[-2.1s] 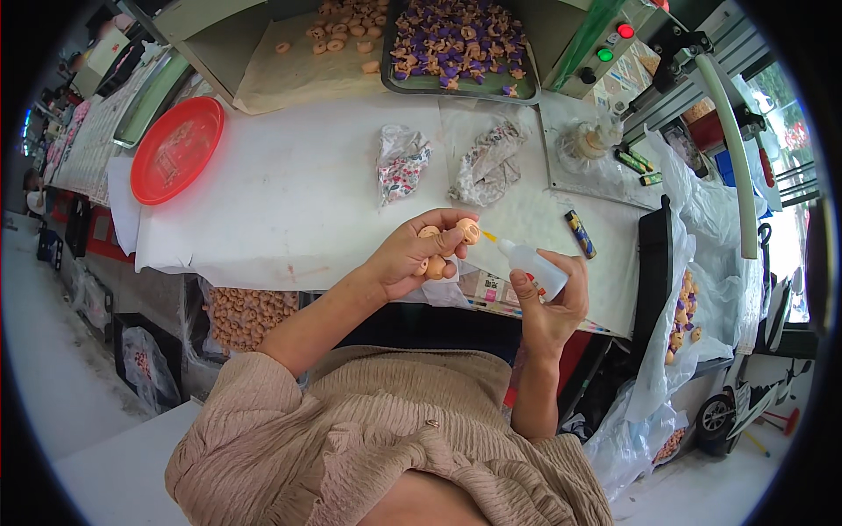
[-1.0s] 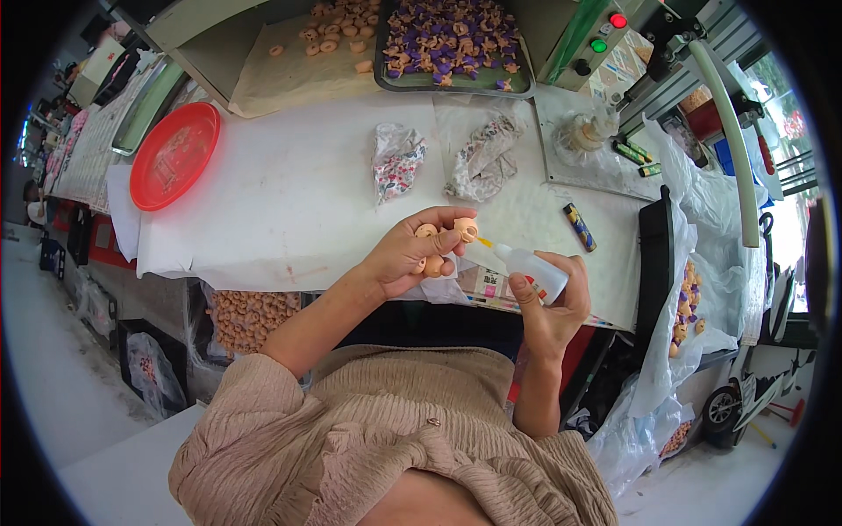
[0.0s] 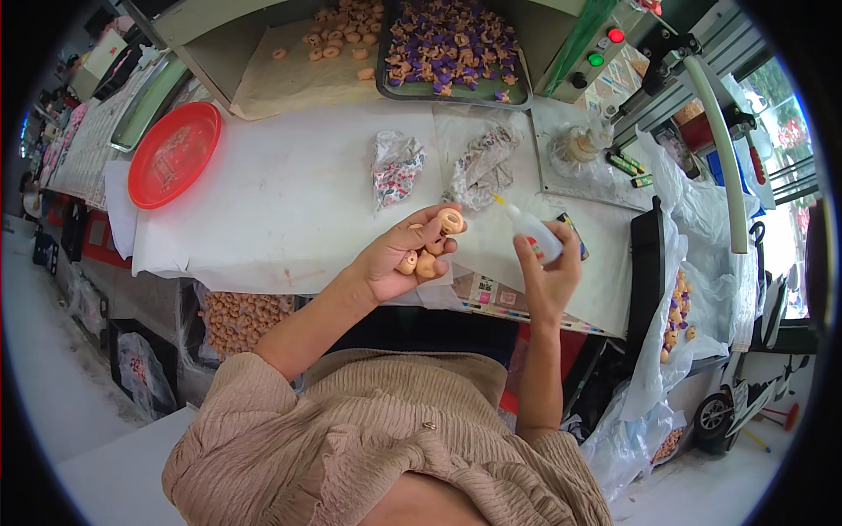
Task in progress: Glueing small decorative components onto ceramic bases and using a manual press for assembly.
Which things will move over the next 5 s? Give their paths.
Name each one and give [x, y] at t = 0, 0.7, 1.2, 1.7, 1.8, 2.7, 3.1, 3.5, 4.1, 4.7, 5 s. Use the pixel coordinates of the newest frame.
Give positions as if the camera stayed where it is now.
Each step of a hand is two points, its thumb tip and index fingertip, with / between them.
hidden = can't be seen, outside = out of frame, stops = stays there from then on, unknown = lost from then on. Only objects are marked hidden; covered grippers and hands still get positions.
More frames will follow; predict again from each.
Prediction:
white glue bottle with yellow nozzle: [533, 233] [508, 195] stops
peach doll head: [450, 221] [405, 217] [422, 231] [454, 234] [457, 244] [460, 248] [452, 228] [472, 214] [441, 165] [514, 120] [595, 132]
small purple doll body: hidden hidden hidden [487, 238] [482, 245] [475, 251] [467, 219] [478, 193] [438, 143] [512, 100] [593, 114]
bunch of peach doll heads: [422, 259] [379, 261] [399, 275] [423, 260] [426, 269] [429, 262] [418, 262] [439, 257] [412, 209] [478, 150] [556, 144]
left hand: [438, 223]/[458, 210] [386, 214]/[412, 204] [405, 229]/[428, 210] [445, 234]/[462, 225] [449, 244]/[465, 234] [463, 257]/[464, 248] [440, 224]/[456, 223] [462, 207]/[478, 211] [427, 163]/[442, 157] [520, 119]/[518, 113] [604, 130]/[593, 130]
right hand: [519, 238]/[540, 226] [521, 95]/[517, 84] [515, 96]/[509, 85] [484, 244]/[488, 221] [479, 252]/[483, 231] [477, 254]/[479, 239] [599, 167]/[600, 148] unknown

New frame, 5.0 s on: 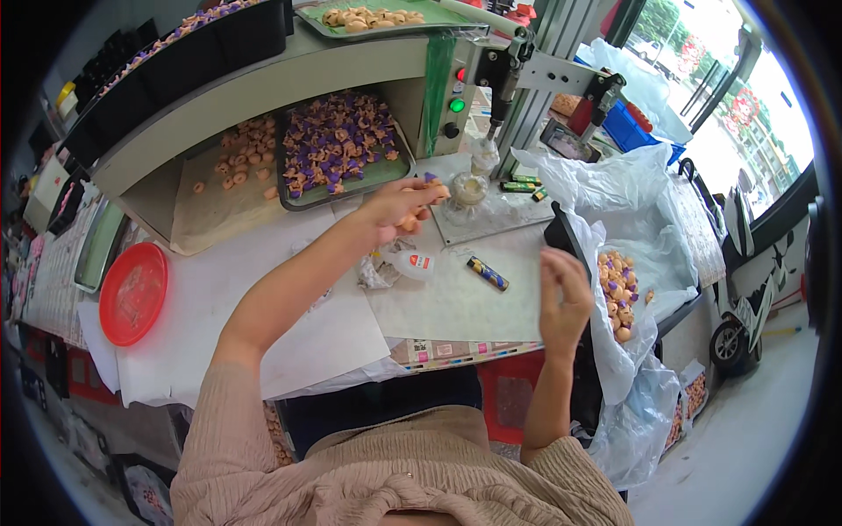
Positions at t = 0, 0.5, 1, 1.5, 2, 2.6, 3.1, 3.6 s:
white glue bottle with yellow nozzle: [412, 264] [412, 264] [412, 264] [412, 264] [419, 261] [443, 276] [455, 310] [438, 316]
white press lever handle: [480, 16] [480, 16] [480, 16] [577, 122] [576, 135] stops
peach doll head: [438, 193] [477, 183] [476, 190] hidden hidden hidden hidden hidden
small purple doll body: [432, 179] [474, 176] [477, 181] hidden hidden hidden hidden hidden
peach doll head: hidden hidden hidden hidden hidden [334, 303] [348, 326] [349, 326]
bunch of peach doll heads: [408, 221] hidden hidden hidden [356, 242] [326, 339] [334, 357] [334, 358]
left hand: [443, 190]/[439, 191] [480, 186]/[469, 176] [480, 194]/[469, 185] [463, 189]/[450, 178] [353, 211]/[365, 214] [320, 302]/[336, 289] [340, 326]/[349, 311] [340, 331]/[352, 311]
right hand: [550, 268]/[548, 254] [493, 284]/[488, 276] [523, 49]/[551, 24] [614, 133]/[592, 110] [429, 264]/[433, 242] [410, 301]/[419, 281] [411, 329]/[429, 305] [395, 333]/[413, 313]

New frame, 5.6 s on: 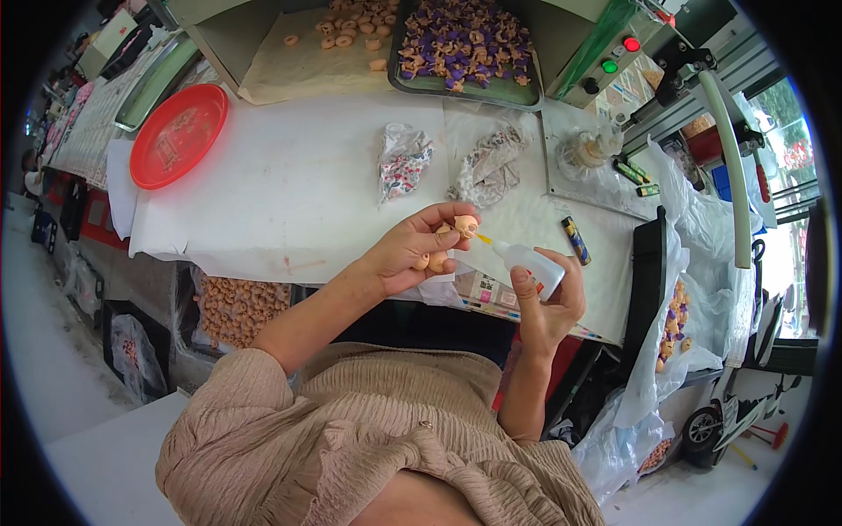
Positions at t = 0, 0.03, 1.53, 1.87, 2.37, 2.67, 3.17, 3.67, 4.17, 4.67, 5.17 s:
white glue bottle with yellow nozzle: [531, 270] [531, 270] [512, 187] [518, 183] stops
peach doll head: hidden hidden hidden hidden hidden hidden hidden hidden [626, 136] [685, 203] [720, 261]
small purple doll body: hidden hidden hidden hidden hidden hidden hidden hidden [634, 129] [632, 130] [733, 261]
peach doll head: [466, 226] [466, 226] [431, 209] [433, 216] [418, 190] [450, 196] [456, 233] [455, 214] [465, 181] [446, 151] [481, 137]
small purple doll body: hidden hidden hidden hidden hidden [489, 204] [473, 236] [474, 214] [483, 178] [456, 136] [488, 120]
bunch of peach doll heads: [432, 258] [431, 258] [400, 252] [407, 254] [393, 228] [416, 230] [419, 249] [413, 237] [434, 217] [419, 183] [450, 168]
left hand: [457, 233]/[471, 212] [457, 233]/[471, 212] [412, 205]/[433, 194] [414, 210]/[434, 199] [402, 184]/[428, 180] [436, 192]/[458, 184] [446, 230]/[461, 219] [442, 209]/[459, 204] [445, 162]/[471, 181] [433, 141]/[453, 141] [473, 126]/[484, 133]
right hand: [513, 266]/[538, 253] [514, 266]/[539, 254] [504, 184]/[518, 172] [496, 79]/[500, 60] [497, 69]/[499, 58] [492, 207]/[493, 192] [480, 242]/[483, 225] [483, 218]/[482, 198] unknown

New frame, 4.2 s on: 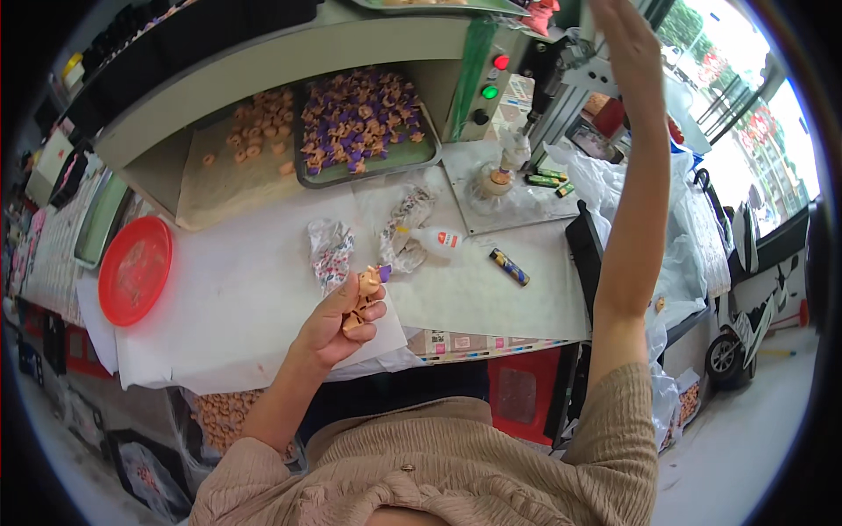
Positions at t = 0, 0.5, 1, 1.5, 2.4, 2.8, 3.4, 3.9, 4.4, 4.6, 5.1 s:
white glue bottle with yellow nozzle: [438, 242] [438, 242] [438, 242] [438, 242] [438, 242] [438, 242] [438, 242] [454, 256] [461, 313] [457, 315] [443, 316]
white press lever handle: [620, 143] [620, 143] [620, 143] [620, 143] [620, 143] [615, 67] [625, 142] stops
peach doll head: [499, 181] [579, 212] [639, 241] hidden hidden hidden hidden hidden hidden hidden hidden
small purple doll body: [504, 171] [512, 163] [653, 235] hidden hidden hidden hidden hidden hidden hidden hidden
peach doll head: [368, 281] [346, 263] [368, 242] [491, 177] [516, 178] [508, 188] hidden hidden hidden hidden hidden
small purple doll body: [383, 274] [349, 247] [370, 224] [489, 163] [518, 170] hidden hidden hidden hidden hidden hidden
peach doll head: hidden hidden hidden hidden hidden hidden [394, 196] [355, 292] [358, 308] stops
bunch of peach doll heads: [354, 320] [333, 297] [350, 279] [460, 204] hidden hidden [398, 223] [340, 326] [341, 344] stops
left hand: [348, 273]/[374, 280] [331, 260]/[349, 251] [357, 238]/[371, 236] [493, 173]/[489, 175] [518, 184]/[509, 171] [516, 191]/[505, 178] [388, 183]/[401, 191] [343, 291]/[356, 277] [343, 305]/[360, 296] [346, 306]/[362, 300] [348, 306]/[367, 300]
right hand: [599, 9]/outside [501, 184]/[500, 172] [628, 232]/[638, 217] [600, 266]/[609, 250] [598, 120]/[609, 100] [671, 53]/[656, 41] [472, 244]/[477, 224] [425, 281]/[435, 253] [405, 340]/[429, 315] [401, 343]/[428, 321] [395, 339]/[421, 318]

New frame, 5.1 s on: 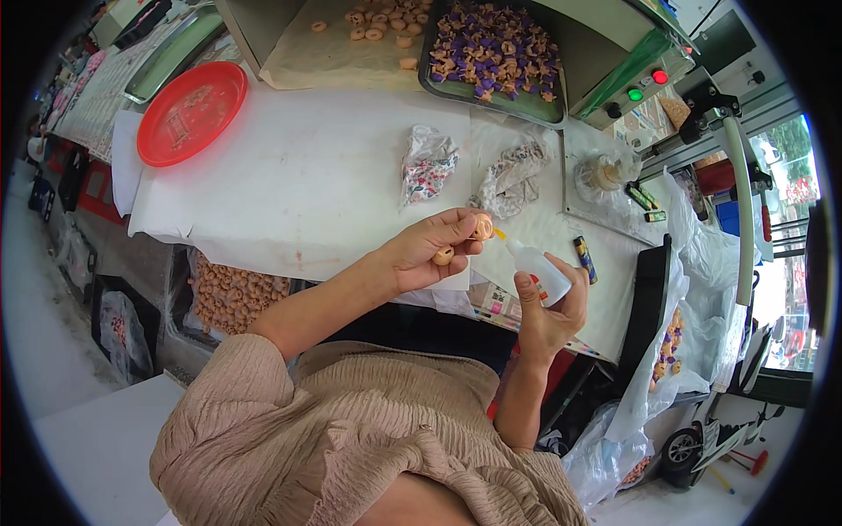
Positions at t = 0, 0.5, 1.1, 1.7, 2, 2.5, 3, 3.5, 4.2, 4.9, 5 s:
white glue bottle with yellow nozzle: [538, 272] [541, 285] [539, 283] [537, 287] [549, 282] [531, 209] [538, 203] stops
white press lever handle: [745, 206] [745, 206] [745, 206] [745, 206] [745, 206] [745, 206] [745, 206] [745, 206] [745, 206] [736, 87] [732, 71]
peach doll head: [482, 226] [484, 228] [486, 229] [487, 228] [489, 226] [453, 203] [454, 192] [462, 196] [488, 262] [499, 244] [503, 243]
small purple doll body: hidden hidden hidden hidden hidden hidden hidden [532, 176] [503, 263] [516, 237] [518, 235]
bunch of peach doll heads: [443, 255] [446, 257] [447, 257] [449, 255] [450, 253] [423, 231] [421, 223] [428, 229] [456, 259] [454, 268] [457, 266]
left hand: [469, 215]/[486, 220] [473, 222]/[488, 217] [475, 224]/[492, 218] [477, 221]/[494, 219] [479, 219]/[494, 218] [437, 188]/[463, 198] [434, 180]/[460, 183] [453, 193]/[470, 180] [484, 263]/[491, 254] [485, 239]/[489, 241] [487, 237]/[492, 238]
right hand: [515, 272]/[546, 262] [522, 282]/[549, 274] [520, 279]/[547, 270] [522, 284]/[551, 273] [536, 277]/[561, 269] [529, 207]/[548, 201] [529, 90]/[533, 79] [527, 179]/[530, 166] [503, 265]/[507, 247] unknown

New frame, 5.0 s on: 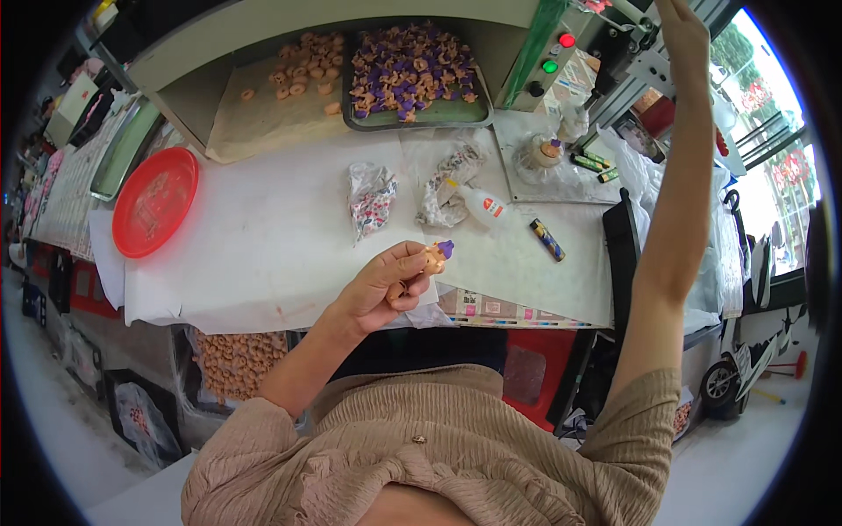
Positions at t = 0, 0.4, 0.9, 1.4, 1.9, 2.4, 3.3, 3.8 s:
peach doll head: [549, 151] [624, 200] [684, 254] hidden hidden hidden hidden hidden
small purple doll body: [555, 143] [562, 144] [698, 251] hidden hidden hidden hidden hidden
peach doll head: [433, 260] [400, 239] [428, 200] [547, 148] [578, 150] [577, 154] hidden hidden
small purple doll body: [445, 249] [409, 223] [431, 181] [546, 134] [575, 142] [580, 146] hidden hidden
bunch of peach doll heads: [397, 292] [369, 270] [397, 234] [511, 166] hidden hidden [382, 263] [359, 283]
left hand: [416, 260]/[422, 258] [390, 240]/[404, 228] [421, 200]/[433, 189] [548, 146]/[547, 147] [584, 152]/[576, 142] [572, 161]/[570, 142] [396, 233]/[413, 225] [359, 256]/[380, 247]
right hand: [648, 10]/outside [550, 160]/[548, 152] [671, 241]/[685, 233] [630, 247]/[637, 231] [600, 256]/[601, 243] [679, 134]/[690, 119] [659, 209]/[662, 176] [462, 245]/[478, 217]

